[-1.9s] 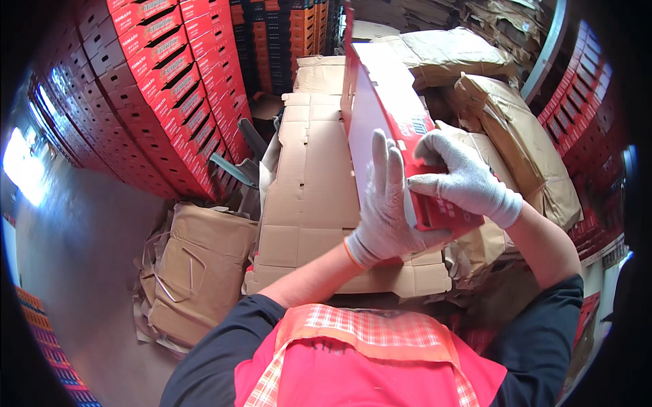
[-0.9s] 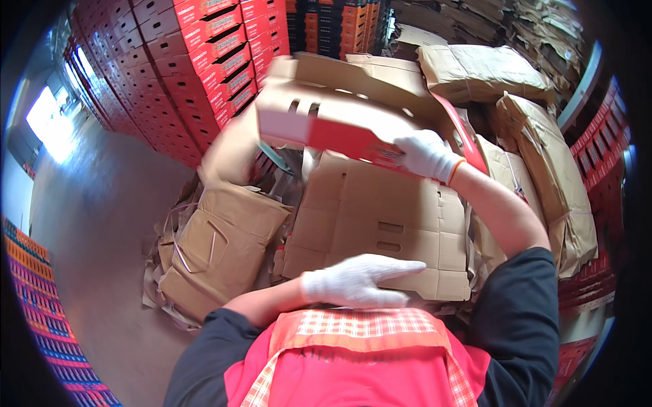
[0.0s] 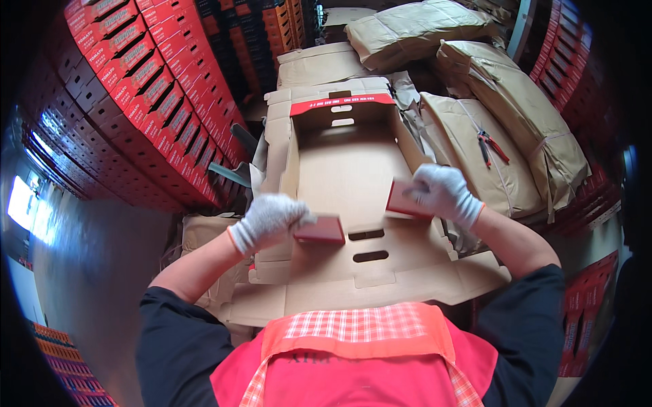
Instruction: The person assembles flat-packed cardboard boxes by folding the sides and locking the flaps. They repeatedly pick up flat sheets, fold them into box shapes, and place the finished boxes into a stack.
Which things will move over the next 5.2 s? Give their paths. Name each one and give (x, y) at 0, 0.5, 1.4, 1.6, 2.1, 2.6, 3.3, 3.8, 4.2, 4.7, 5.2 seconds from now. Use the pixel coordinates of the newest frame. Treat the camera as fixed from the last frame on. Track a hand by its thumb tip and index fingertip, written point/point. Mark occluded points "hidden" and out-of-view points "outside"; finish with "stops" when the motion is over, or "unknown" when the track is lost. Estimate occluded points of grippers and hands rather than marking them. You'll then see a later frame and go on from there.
red cardboard tomato box: (351, 193) (347, 195) (307, 181) (308, 177) (304, 169) (312, 176) (385, 134) (374, 136) (321, 144) (301, 190) (442, 201)
left hand: (308, 229)/(304, 212) (271, 233)/(275, 216) (369, 265)/(363, 233) (392, 182)/(357, 117) (395, 186)/(363, 129) (282, 129)/(289, 101) (436, 227)/(435, 155) (464, 238)/(398, 152) (372, 253)/(329, 197) (275, 303)/(261, 286) (328, 337)/(332, 326)
right hand: (409, 198)/(418, 184) (412, 242)/(408, 199) (328, 113)/(336, 94) (365, 97)/(380, 77) (387, 100)/(401, 105) (343, 152)/(326, 108) (471, 109)/(461, 103) (408, 163)/(412, 152) (285, 172)/(275, 156) (358, 245)/(335, 201) (426, 288)/(448, 246)

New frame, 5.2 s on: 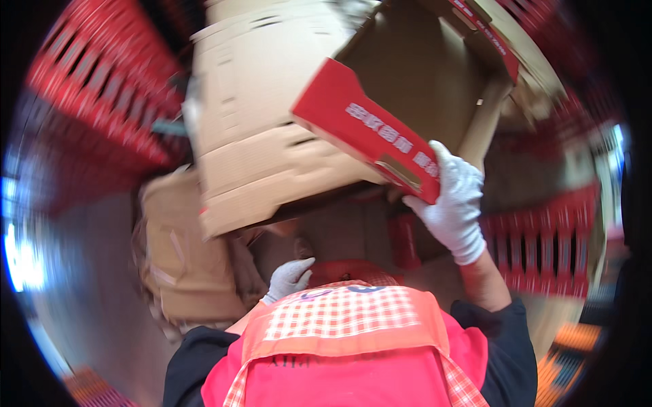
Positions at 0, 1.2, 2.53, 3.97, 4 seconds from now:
red cardboard tomato box: (418, 92) (437, 232) hidden hidden hidden
red cardboard tomato box: (280, 112) hidden (260, 93) (282, 83) (287, 82)
left hand: (310, 274)/(312, 260) (393, 257)/(398, 252) (238, 123)/(216, 118) (280, 107)/(256, 95) (296, 102)/(264, 90)
right hand: (413, 198)/(434, 143) (408, 261)/(424, 249) (380, 89)/(394, 72) (331, 111)/(340, 81) (327, 117)/(334, 85)

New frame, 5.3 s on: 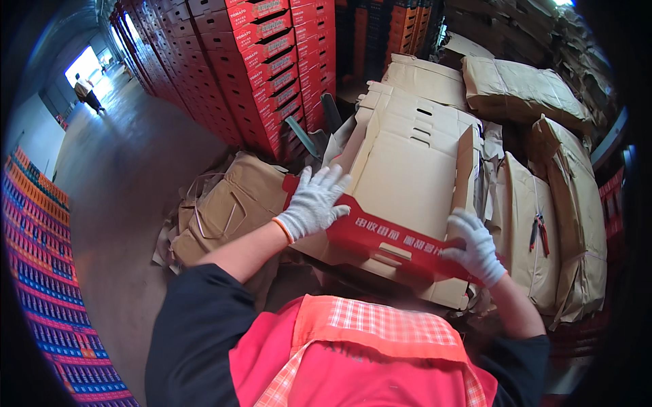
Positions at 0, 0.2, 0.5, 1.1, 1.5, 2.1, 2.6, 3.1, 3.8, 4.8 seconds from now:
red cardboard tomato box: (402, 188) (403, 190) (448, 169) (378, 172) (389, 167) (379, 175) (398, 168) (474, 156) (452, 150) (406, 211)
left hand: (346, 206)/(348, 177) (345, 199)/(342, 182) (368, 227)/(375, 225) (465, 230)/(458, 154) (472, 218)/(455, 161) (434, 119)/(440, 100) (361, 268)/(375, 179) (501, 269)/(523, 188) (470, 266)/(449, 174) (333, 214)/(353, 211)
right hand: (447, 245)/(452, 217) (456, 227)/(465, 211) (514, 207)/(513, 163) (467, 133)/(476, 119) (504, 148)/(510, 168) (429, 170)/(427, 129) (447, 223)/(443, 227) (514, 193)/(516, 173) (417, 141)/(418, 120) (445, 285)/(435, 259)

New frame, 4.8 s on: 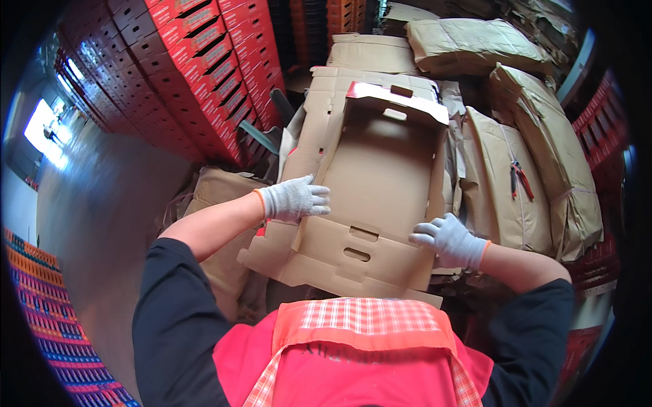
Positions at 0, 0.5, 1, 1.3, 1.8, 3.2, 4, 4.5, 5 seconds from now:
red cardboard tomato box: (375, 188) (392, 197) (393, 191) (408, 180) (356, 172) (382, 145) (440, 140) (426, 141) (335, 147)
left hand: (302, 209)/(321, 201) (322, 283)/(338, 256) (321, 222)/(320, 197) (331, 213)/(339, 196) (391, 272)/(404, 257) (309, 201)/(323, 171) (483, 247)/(471, 151) (475, 264)/(461, 184) (282, 225)/(269, 188)
right hand: (433, 253)/(417, 229) (446, 296)/(433, 266) (439, 237)/(453, 204) (475, 198)/(470, 179) (392, 122)/(396, 95) (454, 124)/(450, 91) (477, 179)/(482, 151) (413, 174)/(410, 154) (346, 228)/(340, 182)

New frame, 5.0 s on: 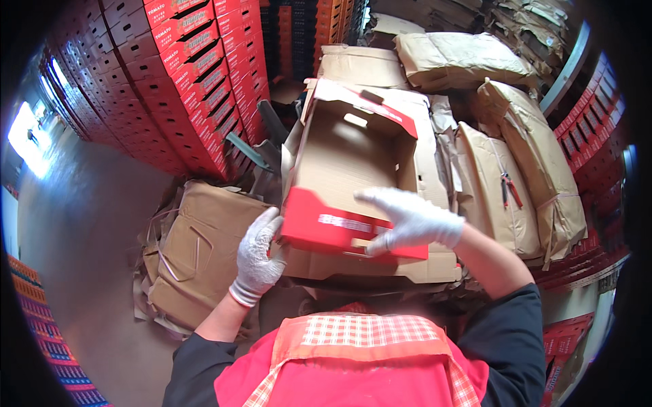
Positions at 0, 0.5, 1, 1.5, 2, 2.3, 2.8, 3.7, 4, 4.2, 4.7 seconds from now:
red cardboard tomato box: (354, 168) (444, 227) (468, 342) (444, 340) (447, 338) (469, 326) hidden hidden hidden hidden hidden
red cardboard tomato box: (428, 178) (428, 178) (428, 178) (428, 178) (428, 178) (428, 178) (365, 177) (381, 189) (385, 195) (393, 204) (385, 186)
left hand: (301, 249)/(288, 212) (371, 326)/(394, 315) (379, 362)/(389, 360) (389, 352)/(392, 350) (392, 381)/(403, 376) (376, 323)/(394, 308) (305, 172)/(286, 162) (286, 209)/(299, 190) (316, 210)/(326, 200) (330, 230)/(324, 225) (313, 238)/(313, 215)
right hand: (369, 249)/(358, 203) (410, 300)/(426, 275) (414, 370)/(441, 361) (406, 361)/(424, 355) (413, 353)/(425, 346) (414, 330)/(414, 318) (427, 196)/(449, 191) (446, 211)/(444, 197) (431, 225)/(434, 210) (433, 241)/(430, 226) (419, 249)/(415, 224)

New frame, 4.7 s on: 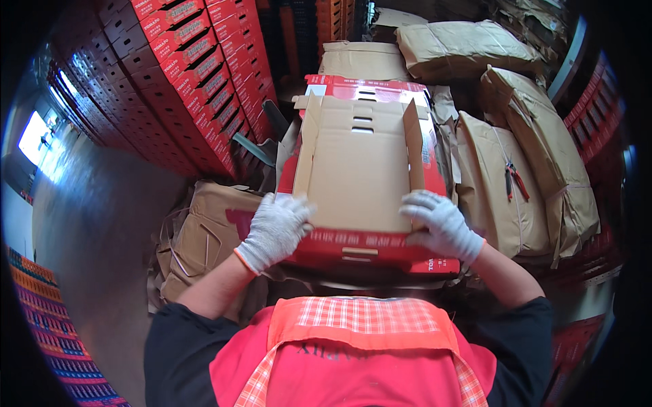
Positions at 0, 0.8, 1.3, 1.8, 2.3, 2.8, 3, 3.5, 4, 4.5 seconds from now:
red cardboard tomato box: (359, 178) (359, 160) (332, 167) (329, 166) (345, 167) (387, 150) (421, 141) (402, 132) (391, 135) (360, 198)
left hand: (302, 232)/(302, 210) (369, 248)/(382, 249) (421, 201)/(393, 135) (422, 201)/(392, 144) (326, 163)/(339, 135) (388, 247)/(410, 182) (450, 238)/(468, 172) (470, 242)/(426, 154) (428, 242)/(385, 165) (261, 197)/(270, 174)
right hand: (411, 243)/(405, 218) (415, 184)/(389, 132) (414, 118)/(427, 94) (412, 117)/(423, 121) (390, 136)/(385, 87) (417, 195)/(416, 198) (492, 142)/(484, 134) (416, 163)/(422, 156) (361, 96)/(366, 100) (436, 184)/(429, 178)

